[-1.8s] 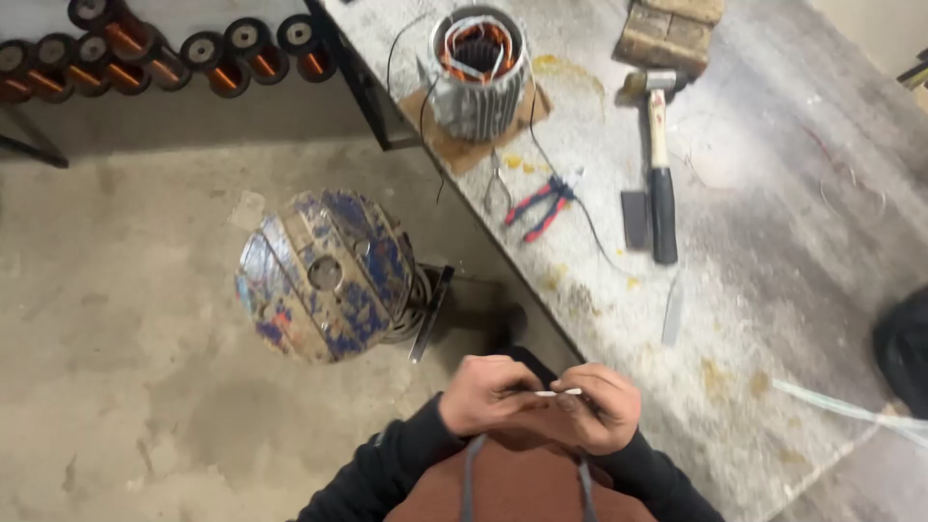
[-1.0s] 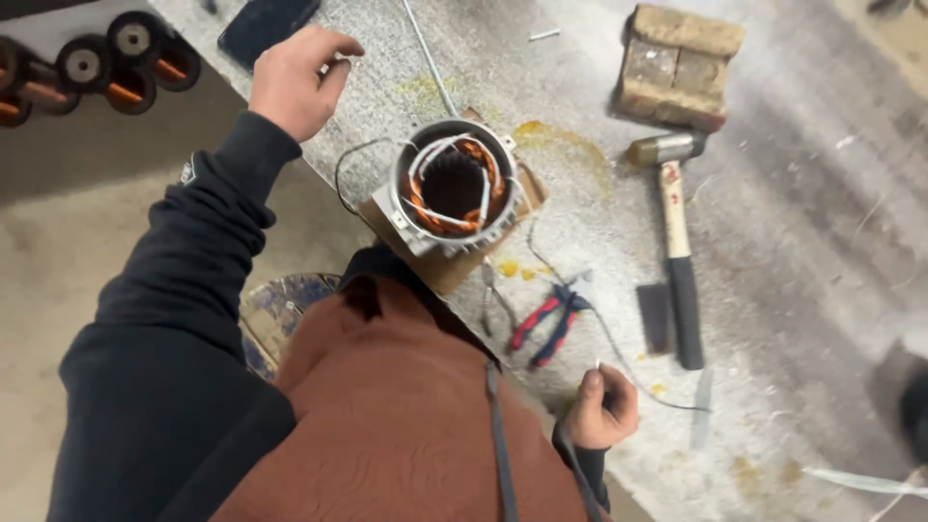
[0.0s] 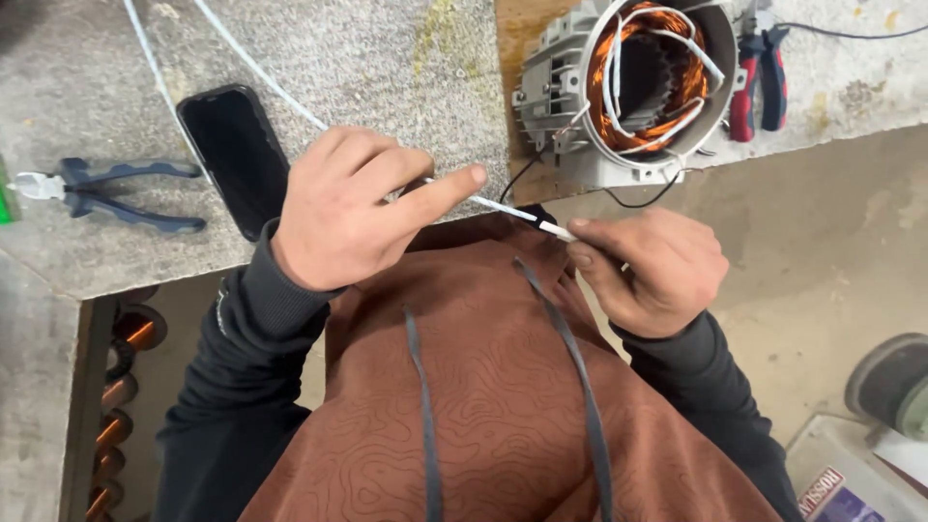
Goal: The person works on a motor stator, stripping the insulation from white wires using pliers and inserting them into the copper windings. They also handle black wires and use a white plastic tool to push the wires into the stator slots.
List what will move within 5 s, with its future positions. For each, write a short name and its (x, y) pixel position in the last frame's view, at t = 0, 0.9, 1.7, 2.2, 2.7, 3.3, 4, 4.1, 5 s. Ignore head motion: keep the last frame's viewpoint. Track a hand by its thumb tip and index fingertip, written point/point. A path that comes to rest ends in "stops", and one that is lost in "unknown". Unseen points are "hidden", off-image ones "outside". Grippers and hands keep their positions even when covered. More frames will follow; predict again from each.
short white insulation sleeve: (560, 232) (542, 234) (518, 229) (517, 233) (499, 228) (507, 215) (495, 229) (498, 229) (567, 213)
long pale blue sleeving: (261, 73) (249, 93) (267, 98) (254, 89) (267, 81) (265, 74) (250, 77) (249, 72) (283, 49)
left hand: (428, 188)/(481, 172) (430, 203)/(470, 175) (454, 216)/(485, 190) (449, 200)/(481, 186) (462, 210)/(470, 190) (483, 214)/(478, 187) (462, 219)/(465, 206) (465, 217)/(469, 202) (440, 173)/(446, 143)
right hand: (575, 234)/(587, 225) (553, 230)/(572, 223) (517, 233)/(528, 221) (523, 234)/(529, 221) (505, 237)/(515, 214) (508, 224)/(521, 208) (504, 247)/(507, 222) (504, 248)/(507, 222) (565, 239)/(570, 203)

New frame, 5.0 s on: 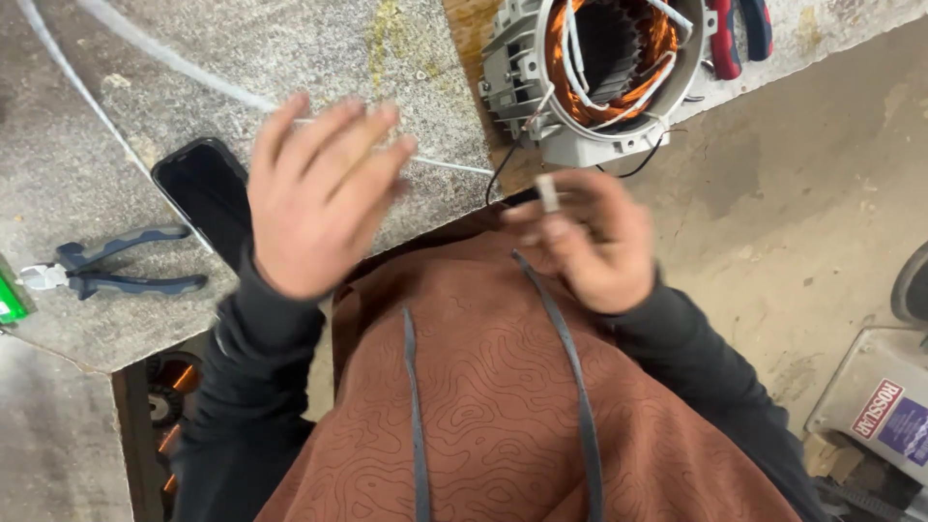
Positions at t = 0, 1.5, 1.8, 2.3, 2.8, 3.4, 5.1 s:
short white insulation sleeve: (547, 193) (543, 248) (534, 261) (519, 264) (525, 270) (520, 282) hidden
long pale blue sleeving: (203, 75) (478, 116) stops
red and blue cutting pliers: (738, 29) (852, 113) (571, 236) (528, 260) (531, 263) (523, 263) (785, 83)
left hand: (405, 177)/(404, 146) (533, 266)/(524, 264) (523, 285)/(520, 266) (509, 285)/(486, 250) (533, 293)/(498, 243) (532, 308)/(492, 281) unknown
right hand: (549, 220)/(548, 182) (807, 154)/(797, 93) (575, 243)/(542, 210) (551, 251)/(497, 209) (545, 249)/(496, 213) (542, 247)/(491, 215) (754, 114)/(748, 89)

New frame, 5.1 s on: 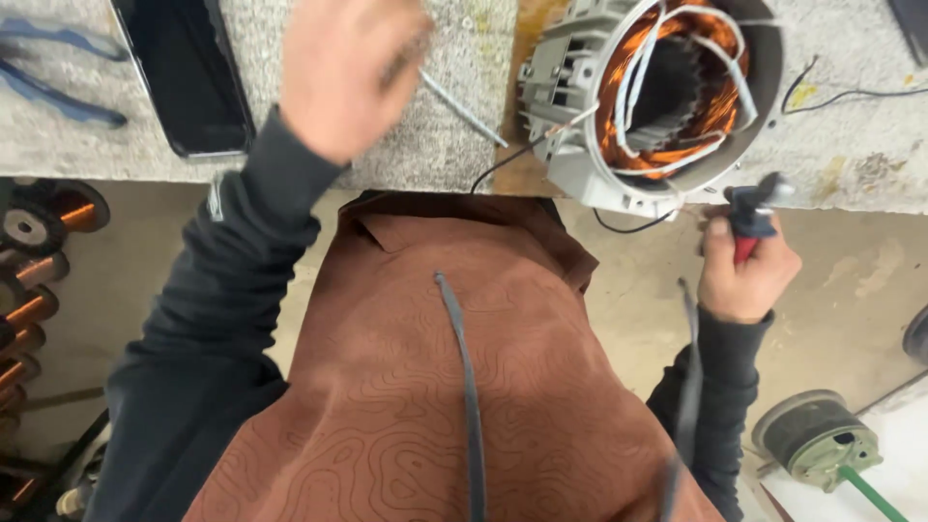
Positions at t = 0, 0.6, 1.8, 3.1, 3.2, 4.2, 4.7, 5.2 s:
red and blue cutting pliers: (754, 215) (816, 117) (891, 180) hidden hidden hidden hidden hidden
black lead wire: (500, 164) (500, 164) (570, 196) (580, 240) (532, 234) (613, 161) (680, 139) (644, 86)
right hand: (719, 228)/(727, 200) (780, 155)/(816, 134) (562, 256)/(565, 250) (633, 212)/(601, 216) (641, 221)/(613, 214) (669, 205)/(632, 222) (686, 171)/(737, 130) (668, 89)/(690, 85)

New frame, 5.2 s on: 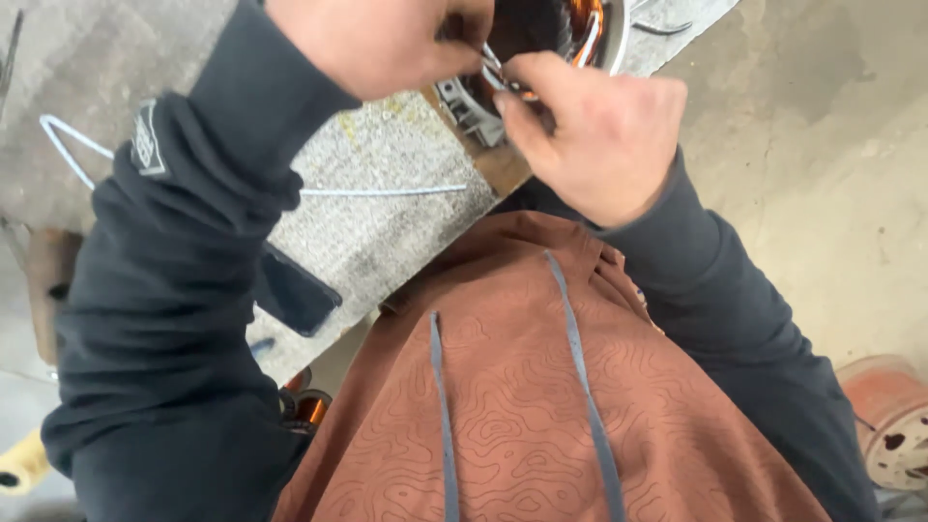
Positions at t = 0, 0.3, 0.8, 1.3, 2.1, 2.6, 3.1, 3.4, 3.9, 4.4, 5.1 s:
black lead wire: (510, 86) (509, 97) (503, 84) (549, 119) (590, 124) (576, 122) (558, 122) (557, 107) (534, 94) (505, 96) (475, 102)
left hand: (474, 56)/(472, 31) (457, 74)/(462, 54) (467, 66)/(491, 54) (460, 34)/(488, 38) (476, 79)/(508, 67) (459, 27)/(449, 30) (427, 4)/outside outside (400, 6)/outside (380, 10)/outside (349, 16)/(348, 10)
right hand: (502, 91)/(516, 76) (502, 93)/(500, 78) (508, 111)/(515, 87) (564, 168)/(589, 141) (577, 145)/(589, 145) (567, 169)/(556, 169) (561, 176)/(558, 175) (564, 157)/(562, 140) (552, 142)/(541, 133) (560, 158)/(561, 152) (567, 175)/(576, 166)

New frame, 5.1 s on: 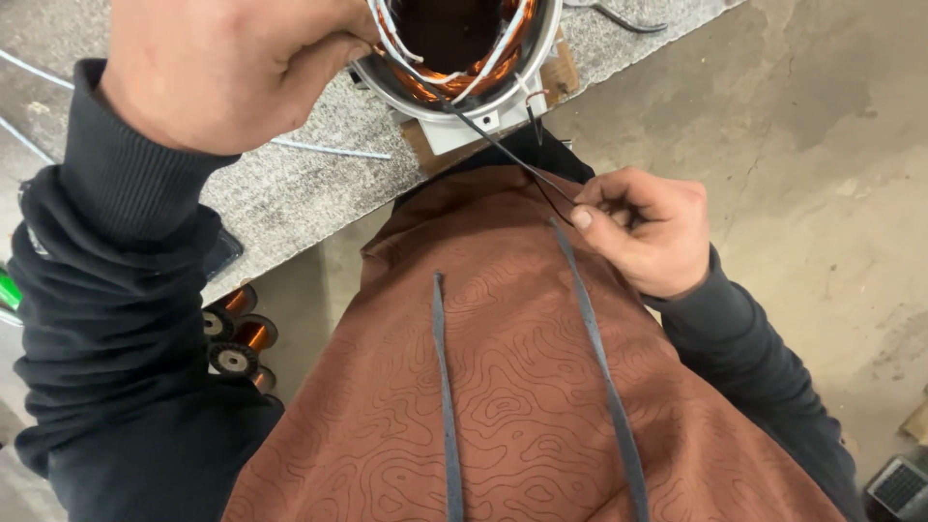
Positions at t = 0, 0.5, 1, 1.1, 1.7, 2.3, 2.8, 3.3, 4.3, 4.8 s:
long pale blue sleeving: (312, 148) (312, 148) (312, 148) (312, 148) (230, 168) (203, 144) (171, 138) (48, 164) (20, 198) (47, 195)
red and blue cutting pliers: hidden hidden hidden hidden outside outside outside outside (243, 196) (258, 192)
black lead wire: (500, 146) (498, 151) (487, 154) (489, 150) (315, 213) stops
left hand: (352, 38)/(351, 32) (366, 45)/(363, 31) (355, 55)/(365, 35) (350, 48)/(361, 27) (234, 186)/(219, 157) (187, 155)/(177, 145) (72, 164)/(64, 158) (80, 179)/(71, 182) outside (16, 251)/outside
right hand: (579, 211)/(588, 202) (578, 214)/(587, 204) (574, 207)/(582, 197) (577, 206)/(583, 196) (592, 234)/(586, 229) (373, 182)/(376, 170) (380, 226)/(385, 208) outside (225, 236)/(121, 158) (223, 230)/(132, 170)

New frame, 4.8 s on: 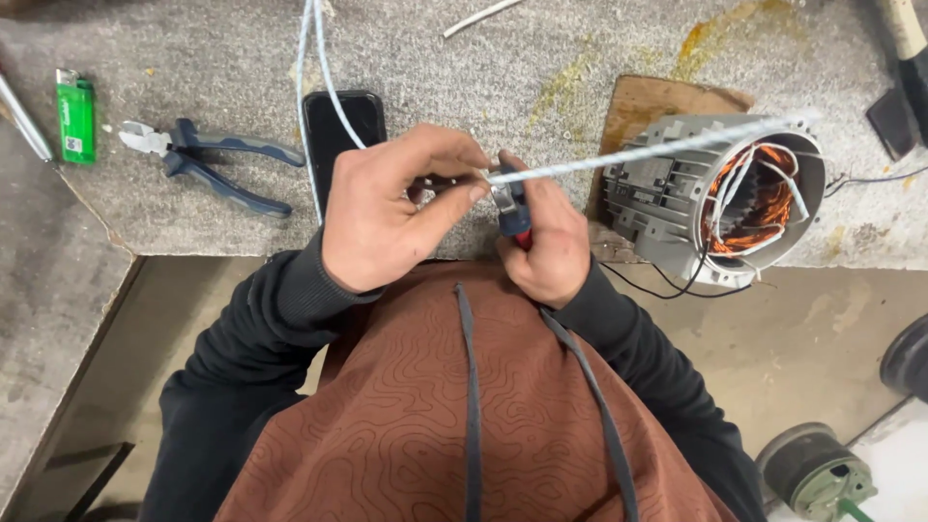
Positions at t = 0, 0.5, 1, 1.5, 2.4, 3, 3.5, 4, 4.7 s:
long pale blue sleeving: (329, 87) (327, 93) (280, 112) (310, 43) stops
cut length of pale blue sleeving: hidden hidden (599, 145) (380, 86) (777, 355) (647, 328) (667, 346) (676, 363) (676, 333)
red and blue cutting pliers: (510, 203) (505, 204) (472, 205) (423, 202) (509, 86) (509, 86) (509, 86) (509, 86) hidden
black lead wire: (684, 287) (684, 287) (684, 287) (684, 287) (684, 287) (764, 304) (723, 291) (758, 285) (780, 298)
left hand: (477, 186)/(475, 154) (474, 189)/(473, 168) (489, 204)/(490, 174) (348, 175)/(349, 173) (639, 303)/(654, 269) (701, 325)/(692, 330) (706, 336)/(711, 332) (722, 336)/(721, 331) (734, 302)/(713, 296)
right hand: (514, 229)/(507, 153) (507, 225)/(510, 161) (500, 223)/(494, 175) (466, 237)/(467, 191) (728, 343)/(735, 333) (638, 319)/(642, 308) (660, 328)/(668, 325) (665, 336)/(674, 332) (685, 340)/(670, 327)

